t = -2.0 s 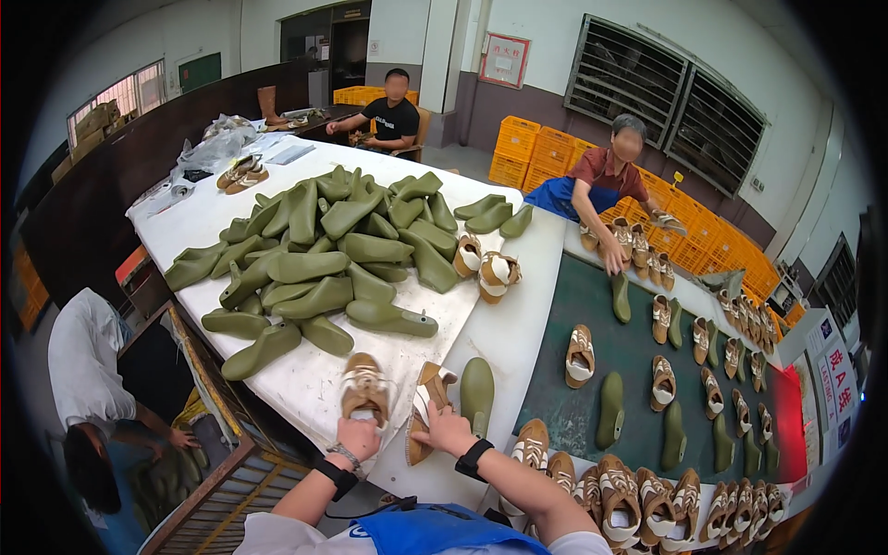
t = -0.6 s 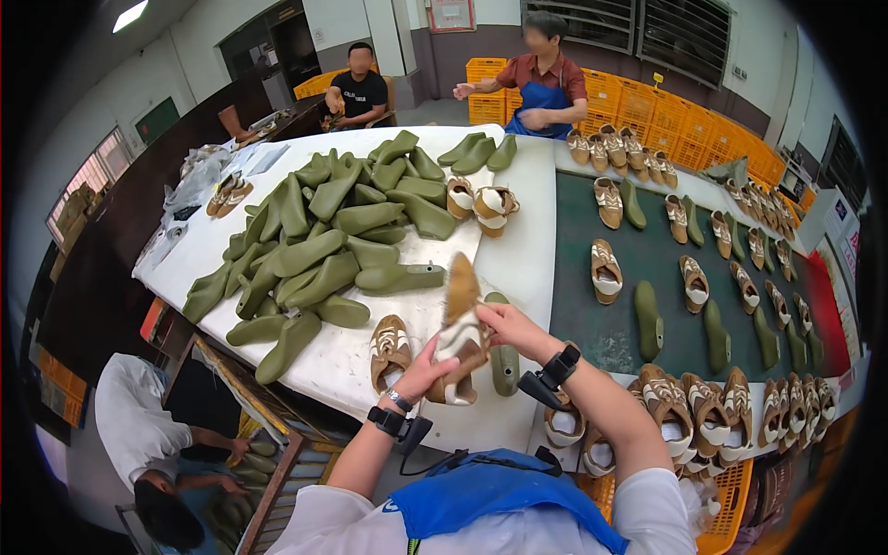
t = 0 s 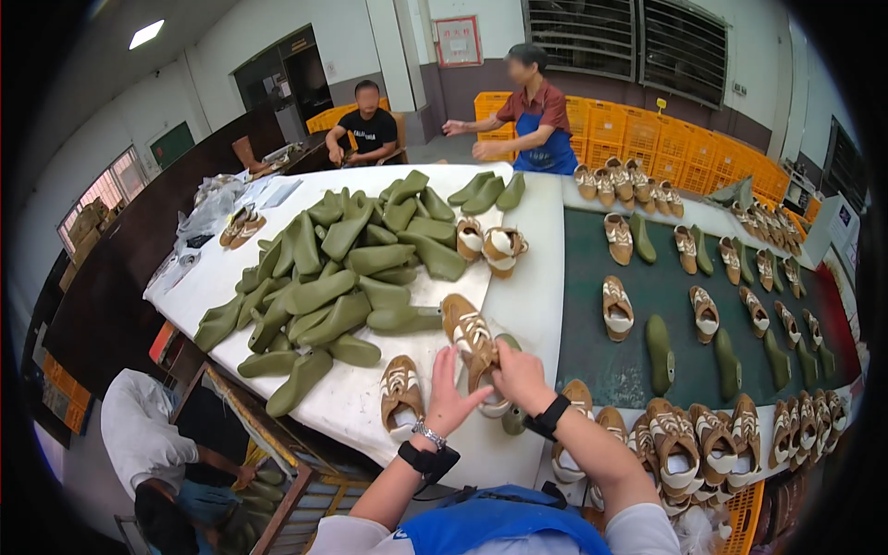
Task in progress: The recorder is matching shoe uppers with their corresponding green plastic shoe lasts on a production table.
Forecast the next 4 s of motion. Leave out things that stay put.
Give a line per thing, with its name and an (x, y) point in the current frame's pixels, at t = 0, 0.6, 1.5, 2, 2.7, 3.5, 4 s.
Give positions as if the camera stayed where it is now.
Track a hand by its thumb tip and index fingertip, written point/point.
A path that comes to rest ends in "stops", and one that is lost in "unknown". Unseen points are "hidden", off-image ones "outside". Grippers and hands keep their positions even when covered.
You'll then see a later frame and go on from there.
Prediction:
brown and white shoe upper: (473, 347) (477, 328) (461, 379) (461, 381) (469, 378) (477, 344) (496, 346)
green plastic shoe last: (511, 395) (511, 395) (578, 313) (580, 332) (587, 333) stops
left hand: (483, 385)/(453, 348) (454, 340)/(454, 319) (443, 399)/(434, 379) (448, 403)/(435, 385) (450, 398)/(439, 376) (472, 370)/(457, 348) (490, 368)/(487, 338)
right hand: (499, 370)/(500, 346) (496, 344)/(498, 322) (579, 319)/(584, 307) (575, 361)/(583, 334) (584, 366)/(594, 337) (486, 399)/(489, 385) (504, 399)/(504, 384)

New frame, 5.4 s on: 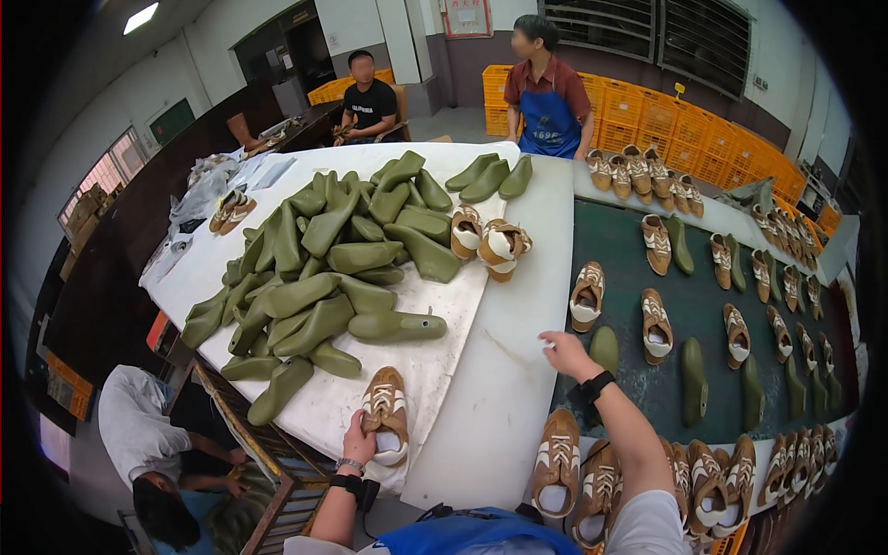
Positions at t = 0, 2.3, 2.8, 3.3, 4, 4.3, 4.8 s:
brown and white shoe upper: (386, 413) (460, 455) (460, 455) (460, 455) (486, 425) (479, 418) (461, 431)

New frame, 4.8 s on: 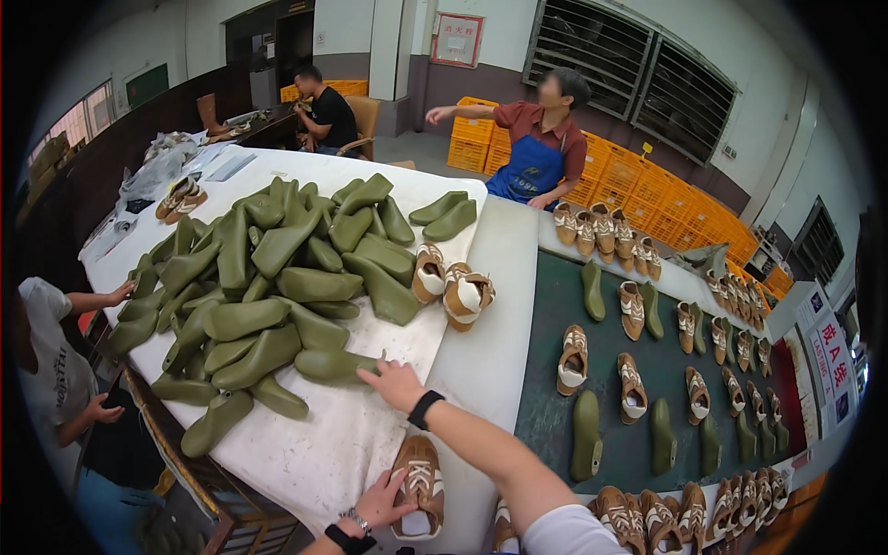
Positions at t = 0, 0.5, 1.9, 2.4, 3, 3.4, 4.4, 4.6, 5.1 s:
brown and white shoe upper: (418, 486) (418, 483) (426, 475) (424, 472) (419, 473) (426, 472) (448, 447) stops
green plastic shoe last: (337, 366) (393, 383) (471, 424) (530, 411) (538, 414) (552, 439) stops
left hand: (417, 505)/(404, 468) (413, 511)/(405, 470) (424, 526)/(421, 494) (419, 527)/(414, 498) (410, 527)/(404, 497) (401, 510)/(397, 490) (402, 534)/(411, 500) stops
right hand: (383, 381)/(362, 368) (426, 395)/(408, 379) (467, 445)/(476, 408) (514, 426)/(534, 400) (511, 433)/(523, 405) (444, 465)/(447, 459) (442, 488)/(442, 482) stops

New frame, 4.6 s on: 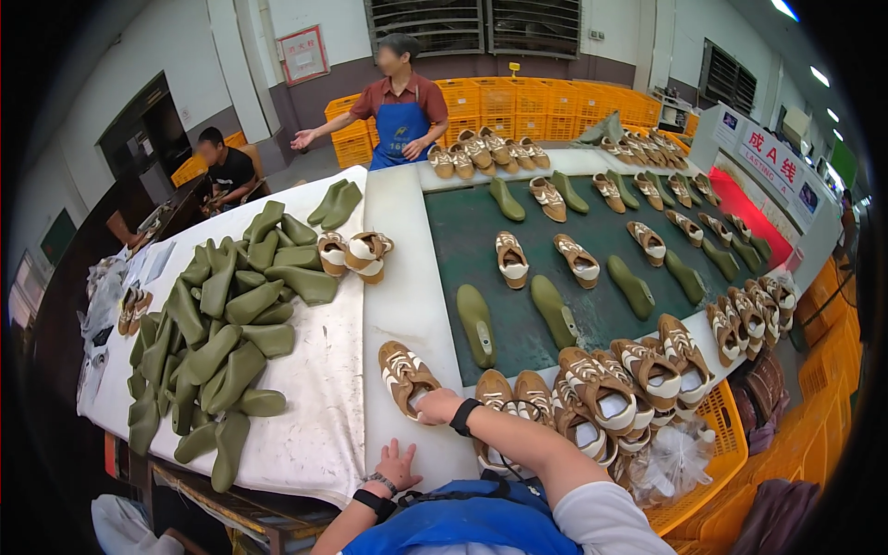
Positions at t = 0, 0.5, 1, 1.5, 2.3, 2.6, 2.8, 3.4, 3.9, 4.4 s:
brown and white shoe upper: (409, 380) (409, 380) (409, 380) (411, 379) (409, 379) (409, 380) (408, 379) (407, 381) (452, 289) (457, 266)
right hand: (424, 419)/(423, 414) (425, 419)/(425, 414) (427, 418)/(428, 413) (430, 419)/(432, 412) (431, 416)/(432, 412) (431, 418)/(431, 411) (430, 420)/(431, 411) (432, 420)/(431, 413) (451, 323)/(453, 316) (457, 289)/(460, 285)

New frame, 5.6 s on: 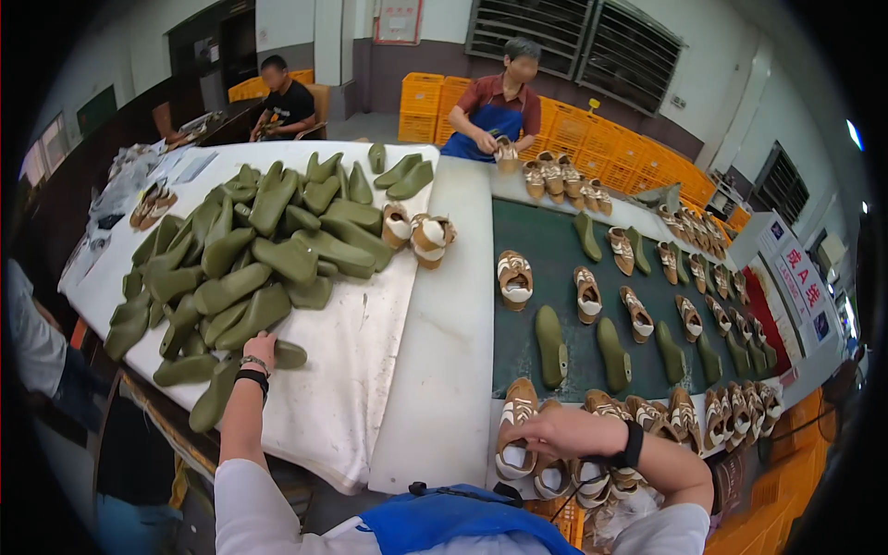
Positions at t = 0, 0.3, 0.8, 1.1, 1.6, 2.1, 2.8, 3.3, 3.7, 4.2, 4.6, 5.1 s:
green plastic shoe last: (283, 355) (304, 362) (443, 339) (463, 340) (508, 267) (458, 171) stops
green plastic shoe last: (254, 318) (254, 318) (254, 318) (254, 318) (269, 305) (308, 336) (446, 351) (438, 336) (442, 340) (437, 328) (439, 329) (445, 331)
green plastic shoe last: (214, 395) (214, 395) (214, 395) (214, 395) (214, 395) (214, 395) (255, 386) (417, 360) stops
green plastic shoe last: (225, 322) (225, 322) (225, 322) (225, 322) (225, 322) (225, 322) (225, 322) (225, 322) (245, 326) (264, 328) (371, 361) (388, 366)
left hand: (273, 357)/(276, 340) (318, 375)/(310, 362) (389, 304)/(404, 300) (381, 325)/(381, 321) (265, 331)/(252, 307) (311, 355)/(305, 333) (284, 384)/(274, 371) (369, 341)/(371, 317) (225, 359)/(217, 335) (250, 342)/(240, 340) (349, 330)/(342, 318) (405, 401)/(387, 362)
right hand: (534, 445)/(514, 436) (539, 468)/(528, 454) (501, 364)/(479, 364) (500, 345)/(485, 345) (509, 261)/(510, 261) (464, 321)/(463, 311) (461, 375)/(478, 358) (441, 384)/(452, 352) (433, 398)/(450, 373) (431, 382)/(445, 366) (427, 382)/(442, 364) (421, 381)/(438, 366)

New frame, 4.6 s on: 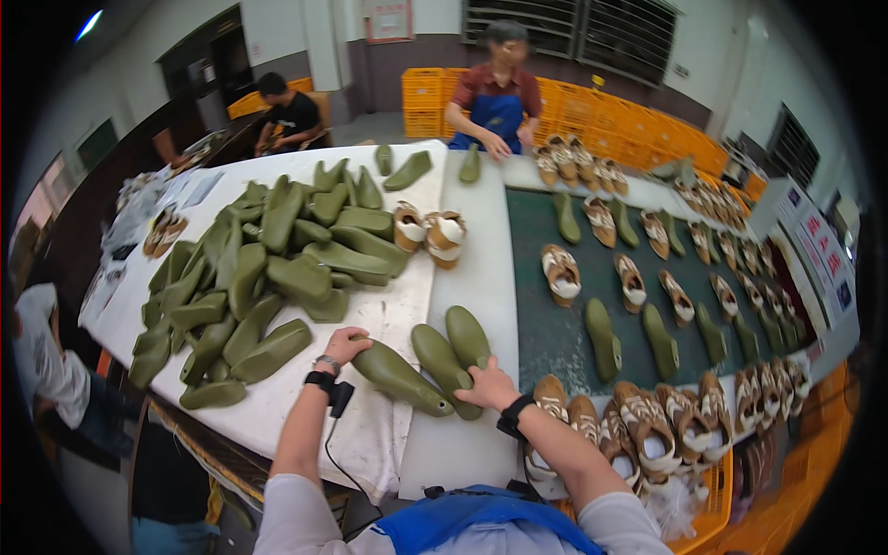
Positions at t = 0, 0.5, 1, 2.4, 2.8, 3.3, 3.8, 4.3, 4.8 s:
brown and white shoe upper: (561, 273) (561, 273) (561, 273) (561, 273) (577, 277) (582, 228) (508, 217) (497, 202) hidden
green plastic shoe last: (468, 339) (473, 340) (486, 340) (533, 329) (541, 340) stops
green plastic shoe last: (398, 377) (416, 382) (423, 364) (418, 359) stops
brown and white shoe upper: (547, 420) (547, 420) (547, 420) (547, 420) (547, 420) (547, 420) (547, 420) (547, 420) (558, 401)
left hand: (373, 345)/(366, 332) (437, 415)/(416, 376) (455, 375)/(435, 341) (453, 386)/(445, 357) (457, 397)/(445, 366) (461, 391)/(447, 362) (470, 390)/(455, 363) (465, 385)/(452, 357) (461, 381)/(448, 354)
right hand: (459, 395)/(474, 374) (452, 394)/(470, 375) (471, 377)/(475, 364) (523, 360)/(517, 350) (570, 302)/(572, 291) (617, 254)/(598, 251) (505, 234)/(510, 231) (551, 335)/(544, 330) (532, 444)/(540, 428)

